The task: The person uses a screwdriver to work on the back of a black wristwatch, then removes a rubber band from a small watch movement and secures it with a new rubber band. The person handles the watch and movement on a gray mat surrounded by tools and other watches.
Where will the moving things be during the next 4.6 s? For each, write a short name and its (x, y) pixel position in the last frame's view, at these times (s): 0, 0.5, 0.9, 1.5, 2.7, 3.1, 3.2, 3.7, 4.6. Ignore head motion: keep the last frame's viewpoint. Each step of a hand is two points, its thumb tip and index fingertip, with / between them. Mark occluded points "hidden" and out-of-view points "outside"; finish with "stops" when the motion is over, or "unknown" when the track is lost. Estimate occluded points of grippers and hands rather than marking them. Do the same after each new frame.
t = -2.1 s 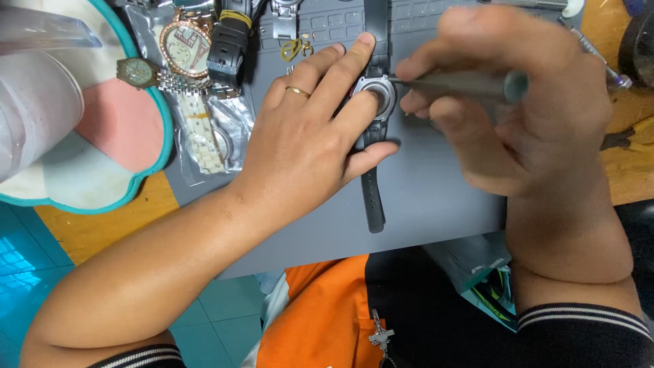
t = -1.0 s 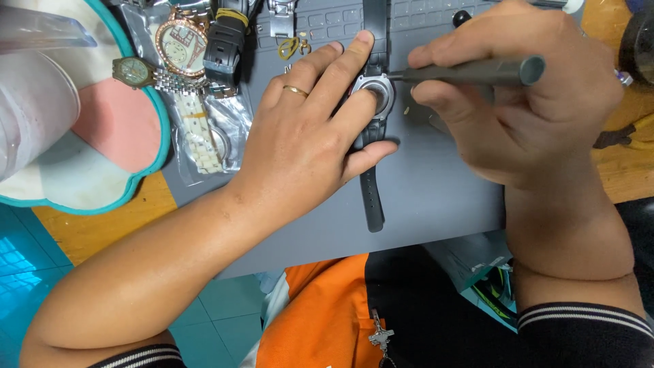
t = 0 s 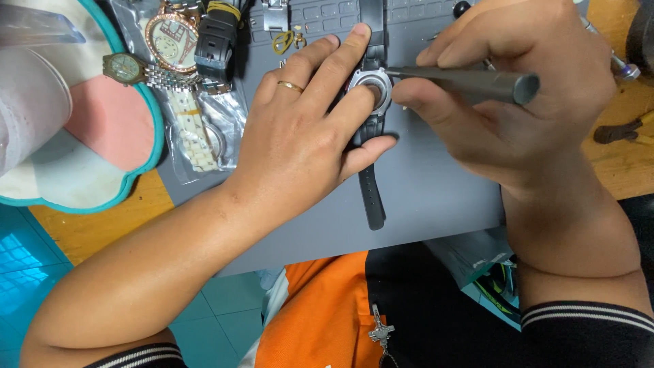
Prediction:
dark gray pen-shaped screwdriver: (462, 81) (499, 98) (463, 111) (445, 125) (439, 123) (448, 110) (453, 105) (447, 124) (460, 117)
left hand: (393, 138)/(357, 107) (388, 152)/(365, 58) (390, 145)/(364, 94) (389, 143)/(362, 97) (390, 140)/(356, 98) (390, 145)/(352, 103) (391, 144)/(352, 103) (388, 143)/(355, 101) (394, 146)/(356, 98)
right hand: (394, 84)/(434, 67) (434, 114)/(481, 72) (402, 133)/(428, 95) (400, 138)/(410, 88) (386, 153)/(418, 69) (394, 137)/(430, 47) (397, 115)/(423, 59) (380, 150)/(410, 57) (400, 129)/(405, 98)

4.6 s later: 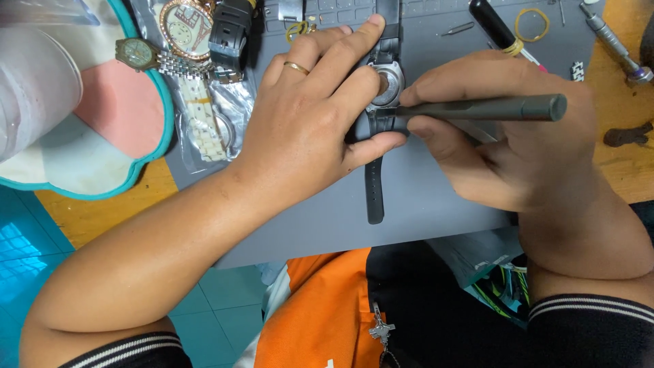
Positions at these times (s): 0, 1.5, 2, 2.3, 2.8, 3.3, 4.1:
black wristwatch with red buttons: (384, 85) (389, 82) (388, 83) (388, 84) (386, 90) (386, 91) (400, 98)
dark gray pen-shaped screwdriver: (478, 109) (498, 102) (494, 108) (468, 151) (440, 170) (416, 172) (572, 132)
left hand: (405, 141)/(370, 91) (403, 139)/(370, 94) (403, 138)/(366, 95) (403, 138)/(370, 96) (395, 149)/(373, 96) (385, 153)/(375, 96) (407, 147)/(374, 114)
right hand: (416, 121)/(423, 90) (463, 108)/(488, 90) (445, 119)/(480, 100) (420, 156)/(465, 149) (413, 178)/(443, 174) (401, 178)/(423, 184) (539, 133)/(589, 129)

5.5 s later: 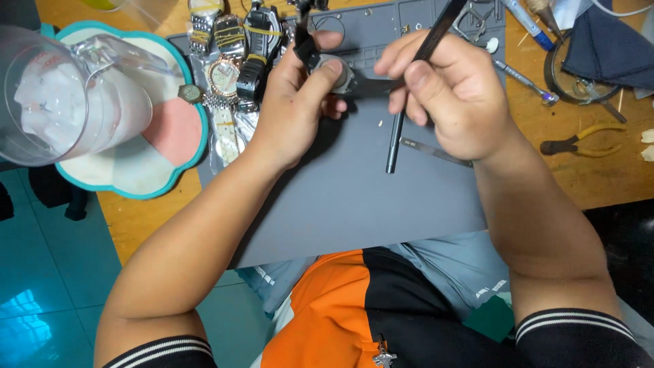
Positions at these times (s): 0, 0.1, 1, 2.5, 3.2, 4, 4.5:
black wristwatch with red buttons: (338, 76) (350, 70) (375, 81) (368, 99) (367, 90) (374, 107) (364, 94)
left hand: (336, 65)/(339, 41) (339, 55)/(351, 42) (347, 72)/(354, 46) (352, 76)/(358, 46) (374, 106)/(383, 73) (372, 114)/(376, 82) (378, 103)/(359, 85)
right hand: (412, 64)/(395, 71) (422, 49)/(405, 38) (453, 29)/outside (401, 90)/(391, 50) (388, 103)/(399, 66) (373, 116)/(376, 88) (416, 89)/(416, 82)

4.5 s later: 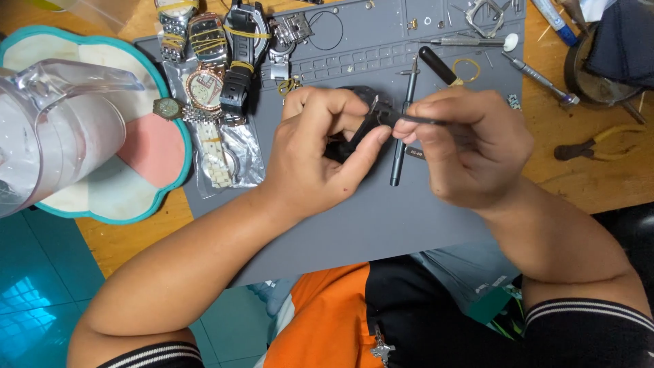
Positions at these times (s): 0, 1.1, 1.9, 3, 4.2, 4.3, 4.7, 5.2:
black wristwatch with red buttons: (366, 125) (352, 119) (365, 119) (375, 139) (383, 125) (381, 126) (379, 129) (372, 121)
left hand: (382, 134)/(360, 114) (370, 120)/(366, 120) (353, 117)/(365, 115) (333, 131)/(389, 133) (374, 129)/(383, 102) (377, 134)/(385, 104) (373, 127)/(384, 92) (378, 131)/(372, 88)
right hand: (428, 122)/(427, 111) (437, 112)/(430, 104) (367, 169)/(371, 146) (400, 139)/(404, 111) (406, 110)/(404, 95) (403, 112)/(401, 100) (418, 103)/(400, 98) (386, 117)/(397, 111)

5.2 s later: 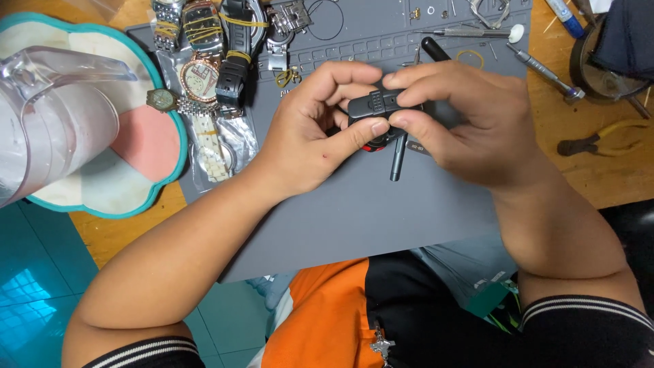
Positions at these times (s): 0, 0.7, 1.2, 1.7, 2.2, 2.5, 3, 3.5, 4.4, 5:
black wristwatch with red buttons: (376, 114) (386, 121) (376, 126) (381, 101) (378, 100) (389, 110) (385, 99) (398, 99) (385, 117) (382, 124)
left hand: (382, 125)/(377, 79) (381, 129)/(384, 106) (362, 98)/(374, 85) (370, 126)/(358, 42) (371, 119)/(373, 62) (390, 155)/(369, 60) (352, 110)/(359, 45) (365, 111)/(353, 37) (381, 123)/(383, 109) (383, 127)/(385, 116)
right hand: (391, 111)/(402, 104) (399, 108)/(412, 82) (409, 114)/(419, 56) (392, 127)/(399, 98) (404, 115)/(406, 80) (403, 143)/(429, 40) (401, 133)/(414, 43) (423, 82)/(417, 72) (405, 101)/(403, 91) (398, 108)/(403, 99)

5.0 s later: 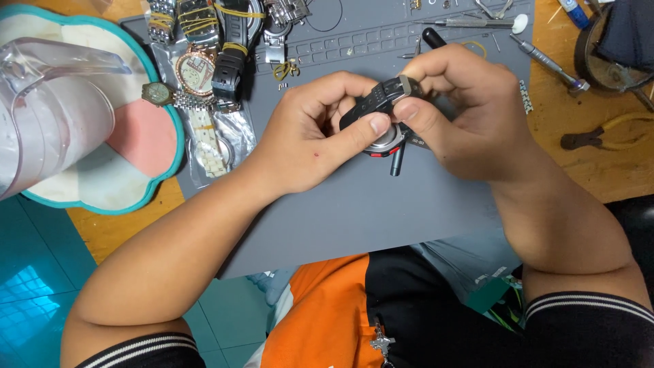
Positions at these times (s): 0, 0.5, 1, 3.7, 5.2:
black wristwatch with red buttons: (382, 117) (383, 79) (437, 75) hidden hidden
left hand: (383, 120)/(385, 109) (342, 76)/(360, 59) (377, 134)/(354, 22) (408, 195)/(402, 161) (406, 196)/(401, 167)
right hand: (398, 100)/(404, 90) (382, 134)/(391, 52) (413, 111)/(470, 31) unknown

